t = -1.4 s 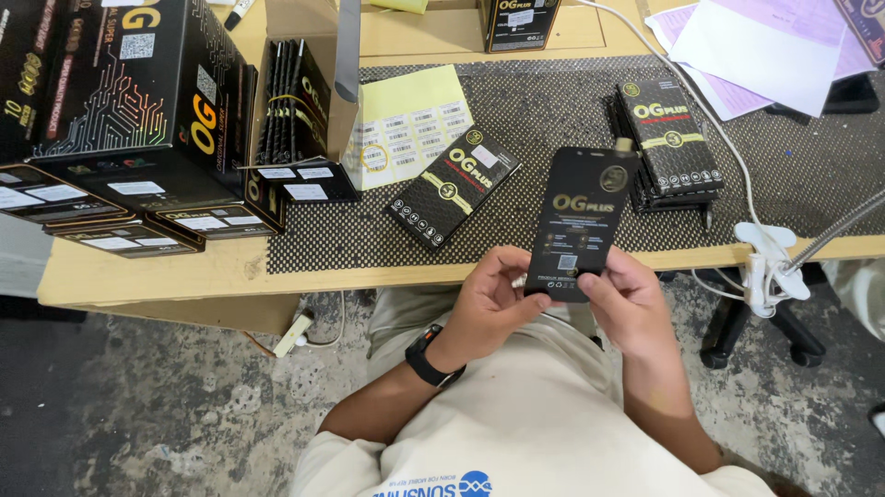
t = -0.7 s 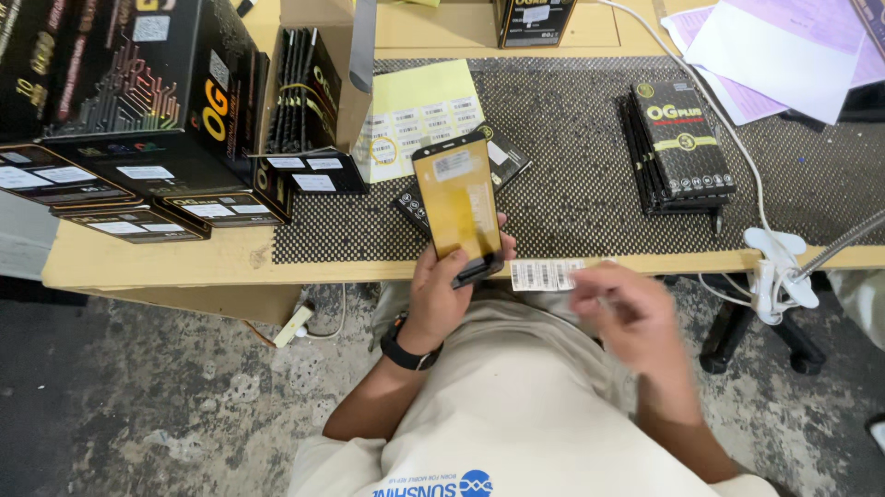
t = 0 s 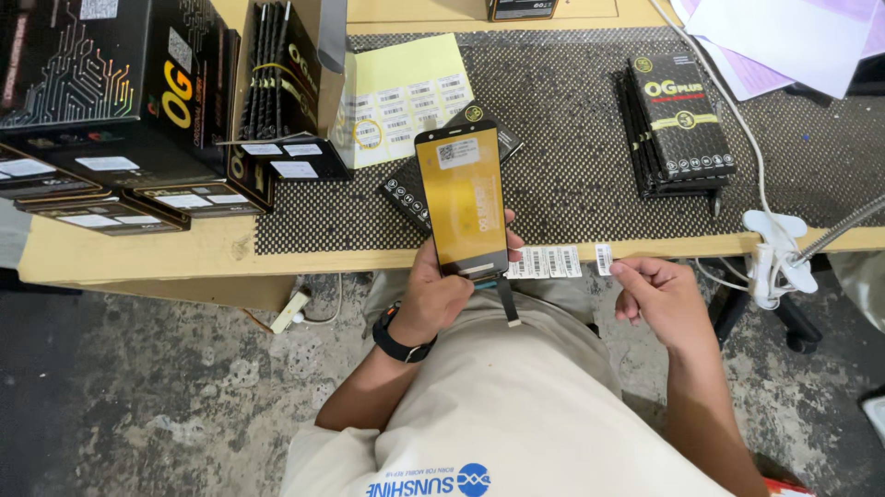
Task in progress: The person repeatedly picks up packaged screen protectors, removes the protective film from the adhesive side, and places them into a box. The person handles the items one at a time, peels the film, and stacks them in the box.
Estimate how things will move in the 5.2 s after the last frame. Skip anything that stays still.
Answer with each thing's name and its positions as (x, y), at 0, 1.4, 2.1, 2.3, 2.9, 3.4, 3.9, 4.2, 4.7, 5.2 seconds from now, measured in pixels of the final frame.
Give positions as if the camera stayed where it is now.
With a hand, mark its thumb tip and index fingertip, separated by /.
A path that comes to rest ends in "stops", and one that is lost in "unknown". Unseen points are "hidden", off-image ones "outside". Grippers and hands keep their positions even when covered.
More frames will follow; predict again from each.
phone screen with gold back: (463, 202) (518, 226) (467, 219) (468, 215) (503, 222) (501, 216) (474, 225) (464, 226) (546, 240) (632, 241)
small white barcode sticker: (604, 260) (604, 260) (604, 260) (603, 257) (496, 275) (497, 273) (476, 270) (474, 267) hidden hidden
left hand: (482, 294)/(492, 226) (525, 315)/(510, 226) (457, 226)/(503, 208) (461, 223)/(499, 201) (500, 238)/(518, 212) (501, 241)/(516, 211) (455, 245)/(499, 213) (480, 274)/(481, 210) (545, 293)/(558, 198) (596, 328)/(629, 216)
right hand: (619, 277)/(613, 275) (632, 308)/(542, 239) (678, 289)/(605, 287) (683, 274)/(614, 275) (494, 288)/(511, 284) (488, 285)/(512, 287) (561, 284)/(583, 279) (550, 347)/(552, 335) (546, 328)/(555, 253) (602, 267)/(603, 261)

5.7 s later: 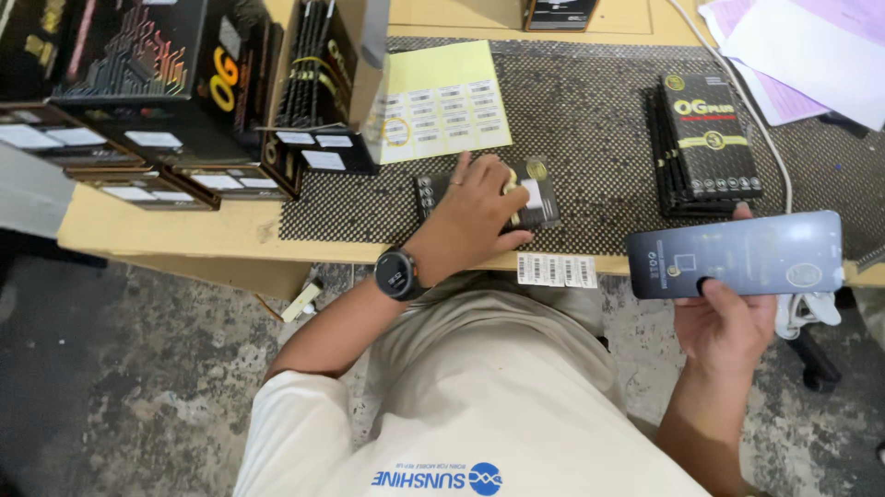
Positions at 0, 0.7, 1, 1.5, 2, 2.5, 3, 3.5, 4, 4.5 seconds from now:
phone screen with gold back: (736, 255) (728, 248) (708, 234) hidden hidden hidden hidden hidden hidden hidden
black OG Plus sleeve with white label: (491, 196) (501, 231) (559, 244) (740, 201) (796, 97) (731, 116) (654, 127) (584, 159) (585, 161) (575, 170)
stack of black OG Plus packs: (705, 141) (705, 141) (705, 141) (705, 141) (705, 141) (713, 137) (649, 114) (587, 142) (586, 143) (582, 151)
left hand: (529, 247)/(517, 211) (545, 281)/(570, 210) (591, 305)/(617, 204) (692, 276)/(706, 147) (716, 142)/(725, 89) (711, 154)/(674, 98) (570, 157)/(588, 81) (548, 199)/(521, 124) stops
right hand: (711, 287)/(742, 220) (703, 285)/(739, 214) (658, 267)/(707, 198) (629, 316)/(665, 228) (784, 135)/(803, 86) (737, 143)/(739, 130) (612, 172)/(675, 114) (561, 202)/(616, 129) (598, 209)/(665, 133) (646, 187)/(667, 143)

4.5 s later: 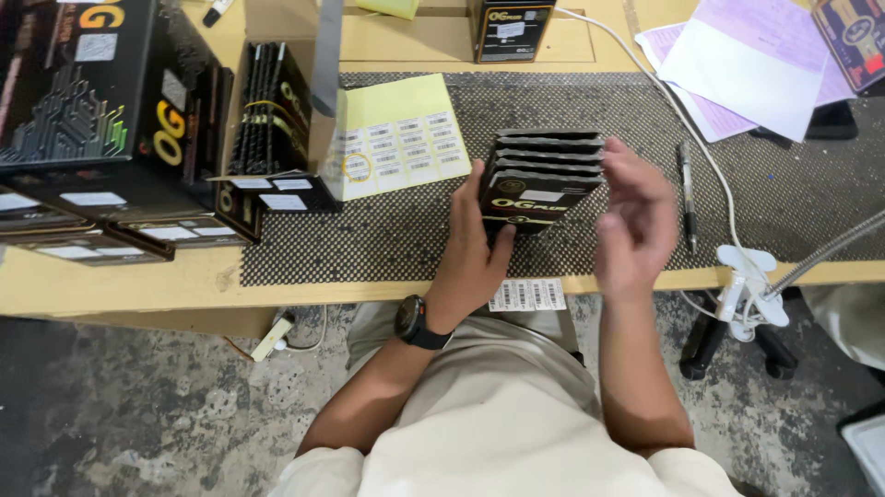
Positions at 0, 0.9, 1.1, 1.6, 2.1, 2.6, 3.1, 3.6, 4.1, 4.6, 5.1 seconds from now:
black OG Plus sleeve with white label: (532, 207) (501, 186) (528, 190) (519, 206) (499, 204) (504, 204) (507, 212) (514, 201) (522, 190) (510, 210) (502, 210)
stack of black OG Plus packs: (539, 182) (475, 159) (490, 165) (486, 186) (483, 183) (494, 186) (499, 196) (527, 194) (517, 179) (507, 194) (500, 195)
yellow rubber band: (357, 168) (357, 168) (357, 168) (353, 167) (421, 150) (513, 126) (646, 92) (514, 201) (502, 184) hidden hidden
left hand: (508, 229)/(478, 165) (473, 220)/(437, 173) (481, 216)/(446, 165) (477, 241)/(447, 171) (471, 245)/(449, 178) (506, 231)/(441, 164) (512, 232)/(476, 188) (542, 226)/(530, 165) (526, 214)/(483, 146) (502, 230)/(452, 143) (481, 225)/(440, 162)
right hand: (601, 214)/(617, 172) (383, 162)/(363, 153) (375, 163)/(365, 158) (353, 185)/(348, 185) (519, 112)/(501, 104) (584, 127)/(543, 143) (631, 78)/(679, 83) (497, 247)/(521, 157) (535, 223)/(524, 151) (517, 236)/(534, 184) (509, 239)/(518, 174)

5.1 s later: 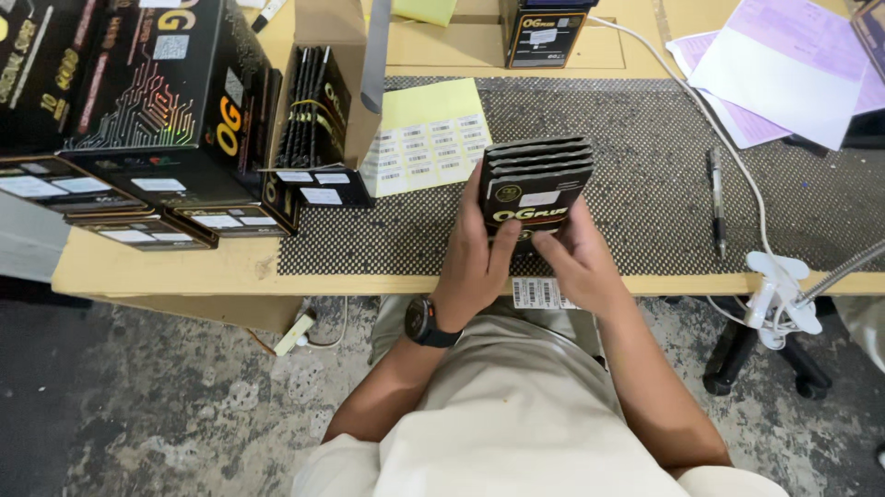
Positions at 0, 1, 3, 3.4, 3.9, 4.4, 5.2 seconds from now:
black OG Plus sleeve with white label: (532, 210) (617, 228) hidden hidden hidden hidden hidden
stack of black OG Plus packs: (534, 193) (611, 214) (356, 22) (349, 84) (329, 137) (301, 111) (304, 117)
stack of black OG Plus packs: (314, 108) (302, 63) (478, 183) (405, 150) (405, 150) (405, 150) (473, 170)
black OG Plus sleeve: hidden hidden (484, 176) (463, 207) (463, 207) (463, 207) (481, 169)
yellow rubber band: hidden (578, 226) hidden hidden hidden hidden (303, 110)
yellow rubber band: (311, 104) hidden (483, 167) hidden hidden hidden (478, 161)
left hand: (513, 223)/(476, 162) (342, 116)/(331, 112) (483, 209)/(450, 191) (342, 216)/(316, 175) (332, 213)/(338, 196) (319, 217)/(327, 204) (437, 241)/(423, 206)
right hand: (537, 239)/(548, 177) (591, 259)/(599, 213) outside (308, 39)/(323, 15) (276, 94)/outside (281, 137)/(305, 86) (502, 185)/(520, 176)

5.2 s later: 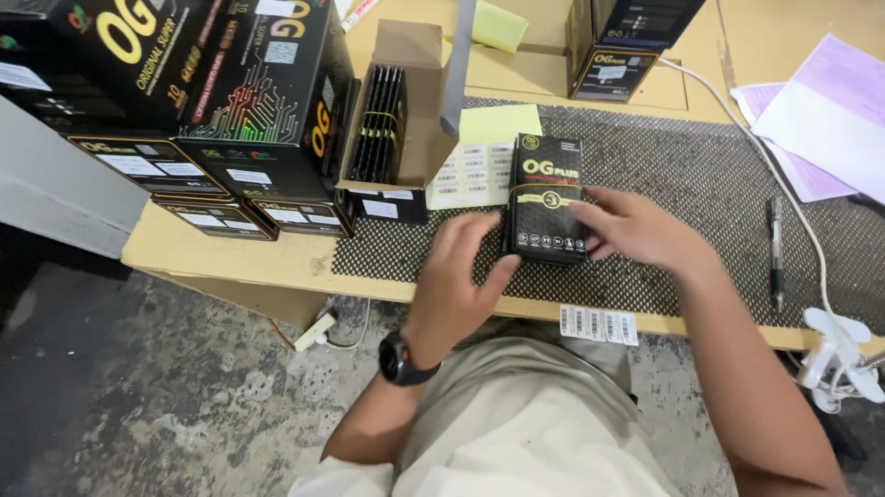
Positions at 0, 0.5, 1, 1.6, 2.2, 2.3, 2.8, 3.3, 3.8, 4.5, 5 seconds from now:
stack of black OG Plus packs: (546, 197) (561, 197) (593, 275) (604, 342) (544, 267) (546, 245) (520, 203) (507, 211) (497, 219) (493, 196) (488, 210)
black OG Plus sleeve: (548, 196) (558, 197) (588, 274) (601, 342) (543, 268) (545, 245) (523, 204) (512, 208) (700, 226) (750, 226) (716, 242)
yellow rubber band: (546, 188) (553, 205) (590, 266) (522, 197) (468, 142) stops
left hand: (505, 262)/(492, 226) (552, 244)/(511, 186) (582, 316)/(565, 238) (580, 368)/(600, 307) (545, 313)/(529, 236) (559, 280)/(523, 209) (535, 224)/(476, 185) (502, 242)/(473, 206) (510, 253)/(475, 206) (498, 258)/(490, 199) (664, 326)/(645, 208)
right hand: (570, 214)/(583, 206) (598, 233)/(600, 197) (634, 265)/(647, 255) (649, 168)/(643, 158) (564, 164)/(543, 175) (618, 179)/(569, 193) (531, 242)/(548, 219) (525, 250)/(526, 259) (675, 285)/(680, 243) (709, 278)/(712, 277) (671, 312)/(678, 328)

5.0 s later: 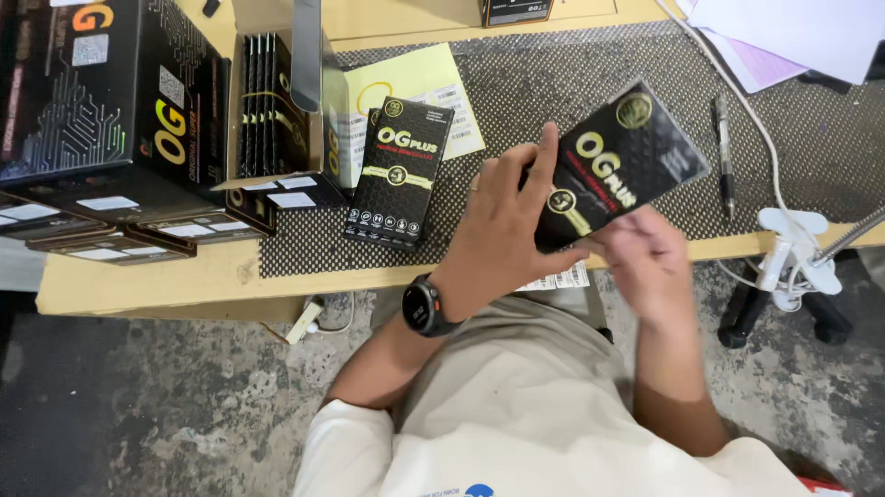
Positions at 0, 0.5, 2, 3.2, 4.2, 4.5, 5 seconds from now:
black OG Plus sleeve: (608, 168) (612, 230) (478, 209) stops
phone screen with gold back: hidden hidden (613, 184) (551, 241) (544, 223) stops
left hand: (601, 261)/(552, 138) (567, 273)/(607, 189) (549, 263)/(549, 213) (521, 263)/(529, 220) (520, 255)/(515, 211) (517, 255)/(513, 207) (514, 254)/(506, 198)
right hand: (614, 241)/(623, 256) (730, 234)/(721, 224) (691, 173)/(692, 152) (571, 312)/(583, 304) (602, 283)/(604, 244) (593, 291)/(584, 253) (564, 324)/(577, 251)

